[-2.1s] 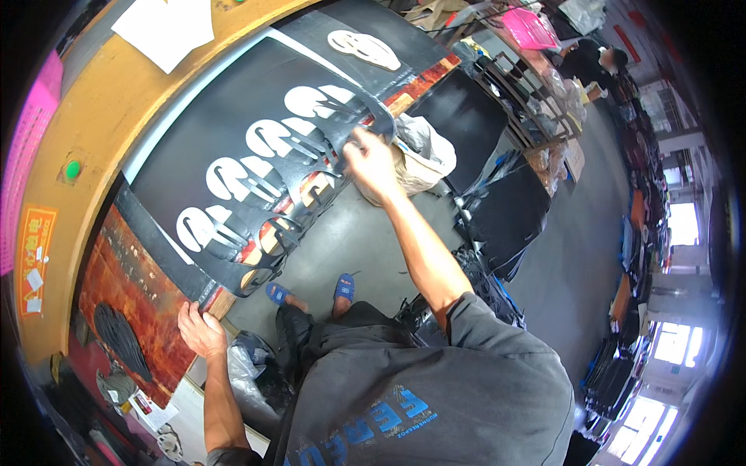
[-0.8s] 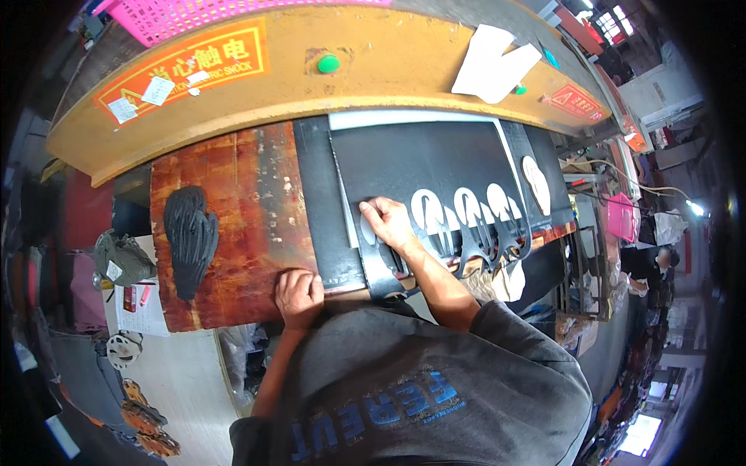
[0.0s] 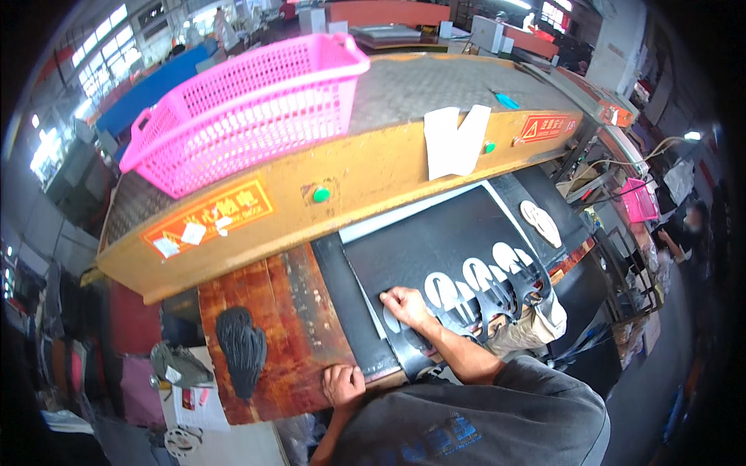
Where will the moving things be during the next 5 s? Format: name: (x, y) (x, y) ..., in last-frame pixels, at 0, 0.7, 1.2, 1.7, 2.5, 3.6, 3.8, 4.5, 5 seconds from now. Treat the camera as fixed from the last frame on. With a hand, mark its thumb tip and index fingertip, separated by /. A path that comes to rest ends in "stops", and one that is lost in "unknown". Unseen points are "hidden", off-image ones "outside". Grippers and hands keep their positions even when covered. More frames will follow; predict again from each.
left hand: (357, 369)/(354, 371) outside outside outside outside (422, 352)/(428, 361) (432, 345)/(438, 356) (310, 356)/(313, 358) (223, 345)/(225, 363)
right hand: (382, 296)/(387, 299) (383, 291)/(391, 297) (384, 291)/(392, 296) (385, 290)/(393, 296) (380, 294)/(387, 297) (487, 231)/(485, 225) (558, 224)/(557, 215) (518, 295)/(514, 291) (295, 365)/(297, 353)

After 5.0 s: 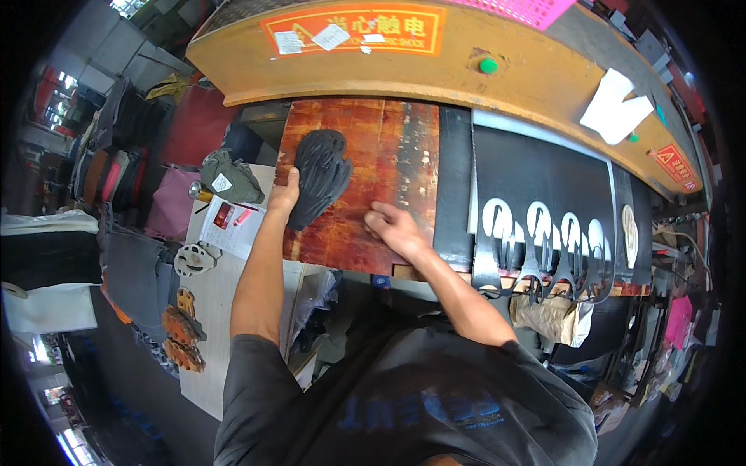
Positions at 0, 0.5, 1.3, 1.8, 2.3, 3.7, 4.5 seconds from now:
stack of black cut shoe pieces: (318, 175) (329, 174) (345, 184) (344, 183) (345, 179) (352, 181) (357, 183)
left hand: (293, 169)/(282, 190) (328, 182)/(324, 185) (343, 208)/(334, 195) (359, 219)/(350, 195) (364, 221)/(354, 194) stops
right hand: (368, 215)/(372, 206) (342, 200)/(343, 212) (356, 205)/(365, 193) (364, 200)/(366, 193) (361, 206)/(371, 192) (376, 206)/(381, 184) (378, 208)/(381, 205)

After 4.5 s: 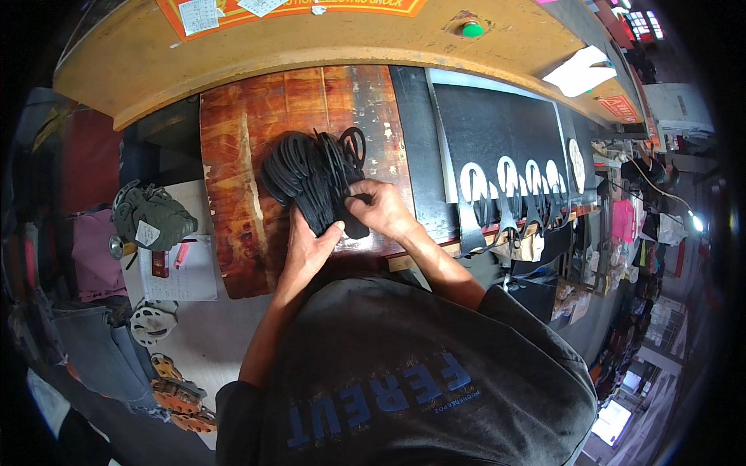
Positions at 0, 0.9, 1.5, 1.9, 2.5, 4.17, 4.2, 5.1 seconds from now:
right hand: (348, 202)/(347, 195) (341, 216)/(345, 201) (355, 202)/(351, 193) (338, 217)/(346, 200) (348, 211)/(344, 205) (341, 223)/(347, 198) (340, 224)/(346, 198) (346, 217)/(343, 204)

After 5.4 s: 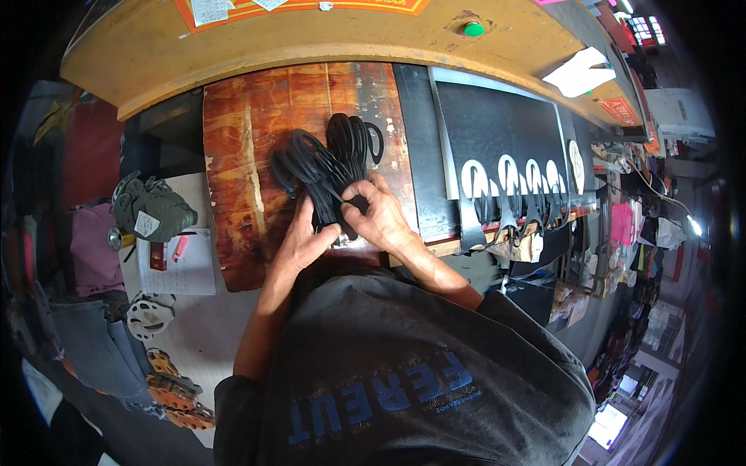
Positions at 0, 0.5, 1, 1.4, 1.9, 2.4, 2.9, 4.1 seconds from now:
stack of black cut shoe pieces: (326, 170) (326, 171) (326, 170) (325, 170) (325, 171) (325, 171) (325, 175) (305, 168)
left hand: (335, 227)/(322, 185) (334, 226)/(321, 184) (335, 226)/(319, 185) (336, 224)/(319, 183) (334, 225)/(318, 183) (313, 219)/(314, 185) (348, 223)/(324, 183) (325, 191)/(297, 175)
right hand: (346, 207)/(348, 191) (339, 215)/(346, 196) (340, 213)/(345, 194) (340, 213)/(344, 193) (337, 215)/(346, 195) (342, 210)/(351, 193) (357, 206)/(349, 159) (333, 203)/(329, 181)

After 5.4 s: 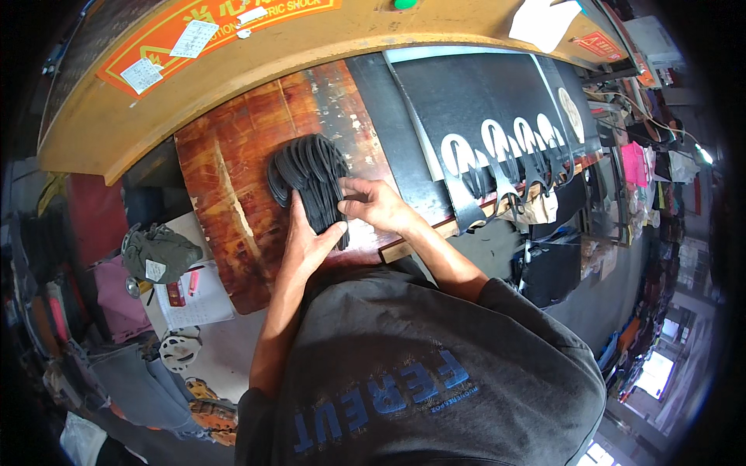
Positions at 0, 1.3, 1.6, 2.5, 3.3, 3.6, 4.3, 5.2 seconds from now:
stack of black cut shoe pieces: (310, 181) (308, 177) (308, 179) (297, 216) (288, 233) (278, 231) (288, 242) (288, 242)
left hand: (336, 224)/(294, 185) (351, 221)/(301, 181) (329, 207)/(305, 178) (302, 237)/(290, 221) (281, 240)/(275, 230) (273, 245)/(245, 240) (400, 204)/(393, 199) (433, 213)/(428, 222)
right hand: (340, 208)/(338, 185) (339, 208)/(336, 182) (359, 171)/(354, 172) (315, 170)/(303, 170) (293, 188)/(288, 173) (276, 185)/(287, 171) (534, 148)/(532, 140) (570, 120)/(573, 104)

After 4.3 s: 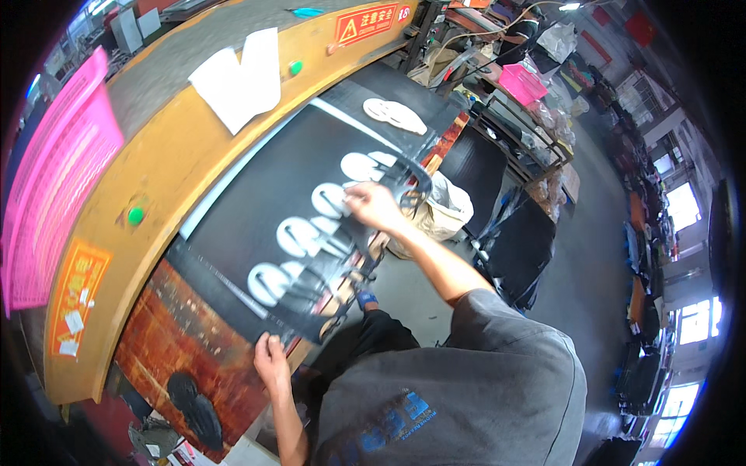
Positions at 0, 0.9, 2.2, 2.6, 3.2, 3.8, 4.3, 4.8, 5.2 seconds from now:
black sheet with cut-out holes: (289, 204) (297, 211) (301, 206) (305, 202) (311, 212) (310, 209) (307, 207) (286, 185) (256, 183)
cream-coloured cutting die: (394, 115) (395, 112) (237, 242) (237, 242) (237, 242) (245, 240) (252, 239) (232, 225) (217, 201)
red-brown sliding press table: (200, 326) (200, 326) (200, 326) (200, 326) (200, 326) (200, 326) (200, 326) (194, 320) (170, 291)
left hand: (271, 337)/(270, 333) (296, 332)/(299, 340) (294, 322)/(299, 330) (291, 326)/(293, 335) (298, 323)/(303, 333) (300, 317)/(304, 331) (301, 317)/(305, 331) (268, 299)/(274, 314) (219, 259)/(219, 270)
right hand: (347, 202)/(346, 193) (396, 122)/(394, 102) (336, 141)/(345, 129) (362, 147)/(378, 141) (378, 145)/(385, 131) (250, 259)/(230, 231) (255, 260)/(236, 231) (232, 236)/(225, 210) (293, 129)/(297, 118)

